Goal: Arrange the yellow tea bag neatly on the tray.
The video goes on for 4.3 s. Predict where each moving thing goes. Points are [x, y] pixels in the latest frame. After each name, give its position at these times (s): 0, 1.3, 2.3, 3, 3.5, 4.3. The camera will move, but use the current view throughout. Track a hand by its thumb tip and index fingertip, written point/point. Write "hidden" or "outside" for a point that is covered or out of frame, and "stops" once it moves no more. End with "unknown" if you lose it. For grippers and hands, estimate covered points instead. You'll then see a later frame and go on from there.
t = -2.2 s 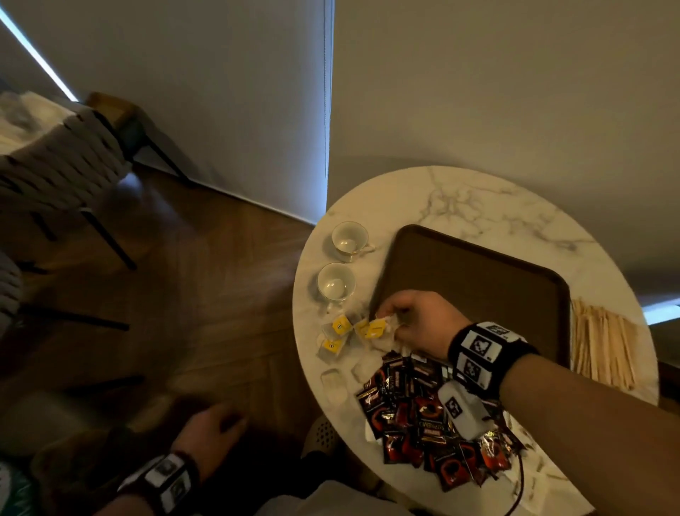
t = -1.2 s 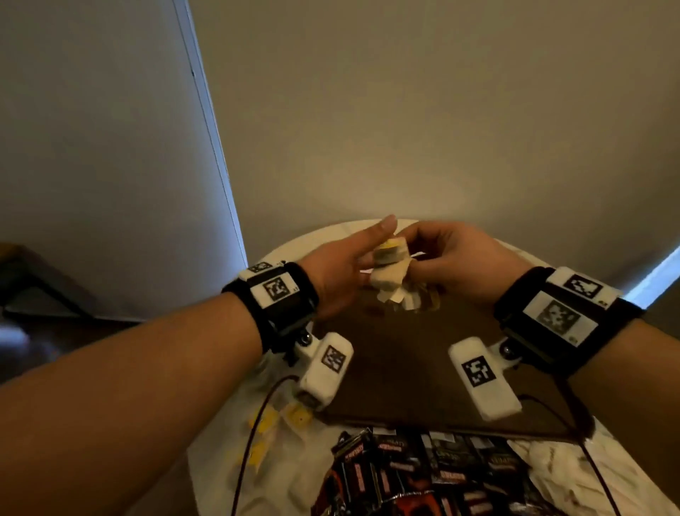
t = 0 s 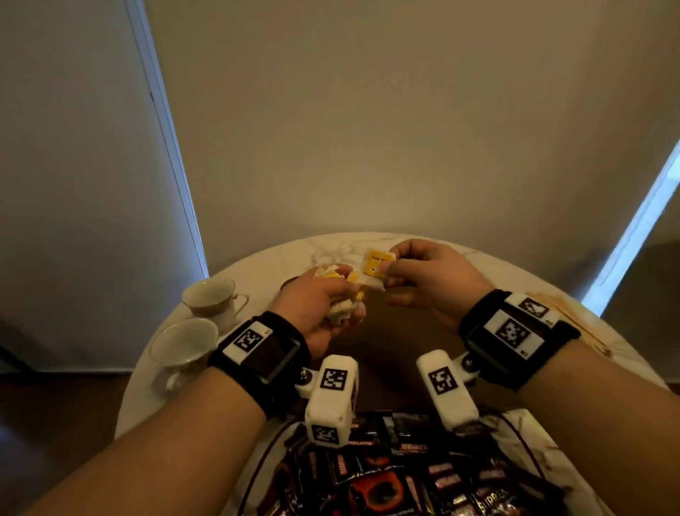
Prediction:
bunch of yellow-tagged tea bags: [340, 293] [278, 251] [289, 264] [250, 273] [252, 241] [255, 244]
yellow-tagged tea bag: [375, 267] [307, 271] hidden [295, 278] stops
yellow-tagged tea bag: hidden hidden hidden [290, 243] [283, 244] [293, 281]
left hand: [354, 292]/[350, 273] [282, 263]/[274, 247] [307, 265]/[291, 253] [274, 267]/[263, 257] [281, 237]/[271, 236] [272, 253]/[261, 239]
right hand: [380, 267]/[389, 261] [313, 283]/[316, 277] [309, 244]/[308, 258] [306, 239]/[307, 240] [298, 232]/[295, 228] [309, 290]/[310, 286]

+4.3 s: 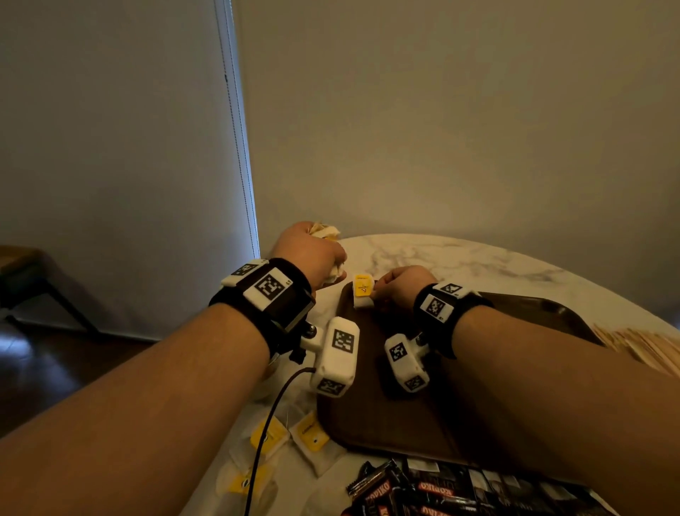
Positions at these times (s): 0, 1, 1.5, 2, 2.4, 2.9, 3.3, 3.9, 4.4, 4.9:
bunch of yellow-tagged tea bags: [327, 245] [328, 248] [351, 281] [346, 302] [331, 308] [314, 262] [311, 243] [306, 241] [336, 281] [363, 308]
yellow-tagged tea bag: hidden hidden hidden hidden hidden [361, 264] [353, 277] [357, 306] stops
left hand: [346, 257]/[333, 239] [347, 260]/[332, 237] [360, 255]/[358, 260] [353, 276]/[364, 283] [338, 275]/[345, 287] [353, 256]/[347, 250] [342, 246]/[338, 247] [334, 239]/[327, 239] [339, 244]/[345, 253] [360, 278]/[378, 295]
right hand: [374, 298]/[376, 294] [384, 290]/[382, 291] [368, 258]/[371, 265] [344, 324]/[356, 308] [379, 281]/[381, 280] [372, 264]/[371, 256] [370, 288]/[370, 284] [368, 314]/[369, 313] [381, 274]/[379, 273] [387, 312]/[388, 308]

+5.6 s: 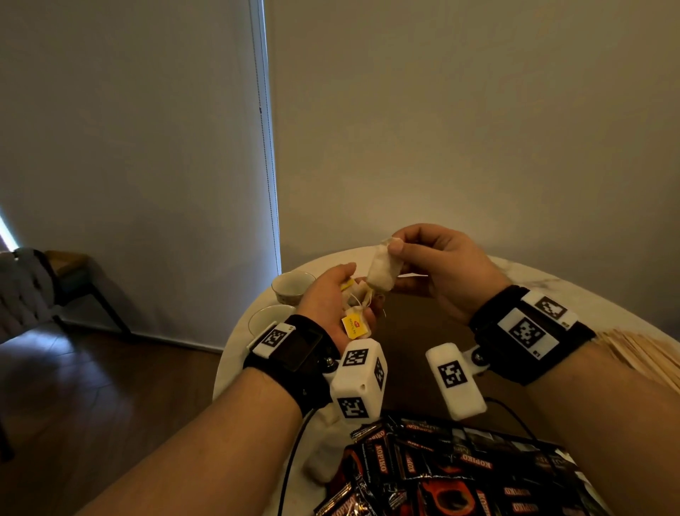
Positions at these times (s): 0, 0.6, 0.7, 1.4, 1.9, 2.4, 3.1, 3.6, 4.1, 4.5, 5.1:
bunch of yellow-tagged tea bags: [355, 306] [331, 260] [335, 258] [317, 248] [320, 246] [321, 248] [359, 272] [344, 254] [340, 254] [339, 262] [307, 234]
yellow-tagged tea bag: [384, 267] [383, 261] [377, 259] [367, 307] stops
yellow-tagged tea bag: hidden hidden hidden hidden hidden hidden hidden [378, 277] [396, 283] [407, 285] [404, 270]
left hand: [360, 270]/[376, 288] [359, 240]/[356, 254] [367, 245]/[363, 252] [338, 239]/[336, 244] [340, 237]/[339, 241] [341, 239]/[338, 242] [362, 252]/[376, 261] [369, 262]/[356, 247] [358, 265]/[354, 253] [361, 264]/[355, 262] [329, 229]/[320, 229]
right hand: [390, 248]/[387, 249] [383, 236]/[381, 239] [377, 235]/[375, 237] [379, 313]/[384, 307] [379, 312]/[381, 310] [385, 312]/[380, 311] [362, 283]/[371, 281] [394, 276]/[397, 276] [399, 268]/[398, 261] [410, 276]/[395, 274] [407, 255]/[405, 238]

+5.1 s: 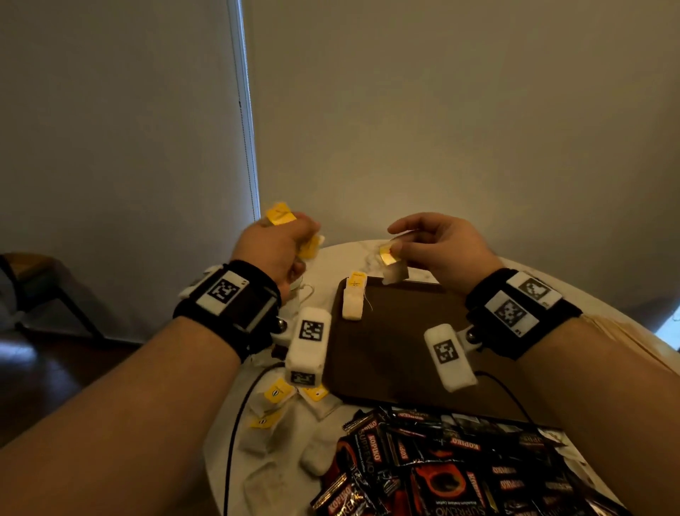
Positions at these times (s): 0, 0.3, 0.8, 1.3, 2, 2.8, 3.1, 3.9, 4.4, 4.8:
bunch of yellow-tagged tea bags: [294, 229] [332, 242] [318, 238] [313, 235] [348, 261] [346, 260] [318, 252] [289, 240] [297, 244] [325, 264]
yellow-tagged tea bag: [392, 263] [369, 253] [361, 312] [349, 314] hidden hidden [354, 312] hidden hidden hidden
yellow-tagged tea bag: hidden hidden hidden hidden [377, 277] [385, 286] [366, 264] [351, 315] stops
left hand: [316, 223]/[307, 224] [355, 237]/[353, 241] [337, 233]/[331, 235] [329, 228]/[323, 230] [370, 287]/[368, 263] [379, 263]/[378, 269] [355, 248]/[357, 254] [315, 243]/[311, 251] [323, 252]/[320, 256] [369, 299]/[372, 300]
right hand: [394, 248]/[391, 232] [373, 239]/[375, 224] [370, 313]/[371, 307] [359, 309]/[361, 310] [383, 280]/[387, 282] [393, 267]/[392, 259] [382, 264]/[381, 259] [360, 323]/[357, 326] [360, 323]/[356, 328] [368, 265]/[362, 272]

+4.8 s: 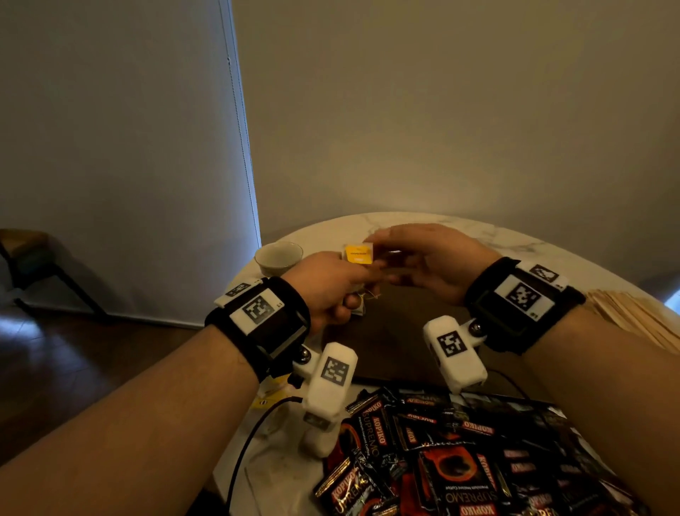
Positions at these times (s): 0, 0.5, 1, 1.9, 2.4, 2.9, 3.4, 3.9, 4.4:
bunch of yellow-tagged tea bags: [328, 237] [363, 263] [344, 249] [307, 223] [325, 240] [342, 256] [359, 271] hidden hidden
yellow-tagged tea bag: [358, 255] [424, 227] [385, 237] [347, 303] [347, 306] [356, 305] stops
white tea bag: hidden hidden hidden hidden hidden hidden [369, 251] [407, 225] [370, 250]
left hand: [376, 274]/[379, 276] [376, 274]/[379, 277] [373, 231]/[368, 231] [330, 228]/[330, 231] [348, 266]/[354, 265] [355, 276]/[348, 282] [365, 263]/[374, 260] [361, 278]/[366, 274] [358, 236]/[360, 236]
right hand: [375, 237]/[368, 245] [423, 217]/[425, 214] [382, 242]/[385, 233] [358, 309]/[364, 306] [375, 300]/[367, 301] [373, 292]/[367, 294] [377, 245]/[372, 245] [416, 216]/[415, 217] [379, 261]/[381, 243]

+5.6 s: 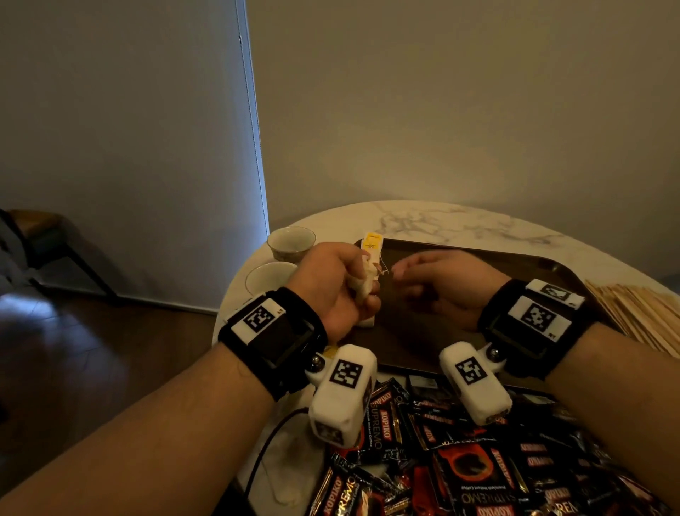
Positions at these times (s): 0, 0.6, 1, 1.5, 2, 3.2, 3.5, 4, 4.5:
bunch of yellow-tagged tea bags: [363, 279] [378, 250] [368, 230] hidden hidden hidden hidden hidden hidden
white tea bag: hidden hidden [403, 236] [396, 237] [383, 246] [358, 323] stops
white tea bag: hidden hidden hidden hidden hidden hidden hidden [374, 268] [392, 260]
left hand: [364, 279]/[370, 261] [375, 259]/[382, 227] [375, 249]/[382, 223] [386, 232]/[381, 232] [372, 239]/[373, 239] [348, 287]/[366, 280] [356, 292]/[367, 272] [390, 292]/[384, 217] [393, 260]/[389, 257]
right hand: [398, 277]/[390, 274] [407, 263]/[410, 264] [407, 251]/[405, 249] [401, 255]/[399, 252] [394, 249]/[392, 240] [379, 328]/[372, 324] [383, 314]/[374, 315] [386, 272]/[386, 271] [399, 248]/[400, 247]

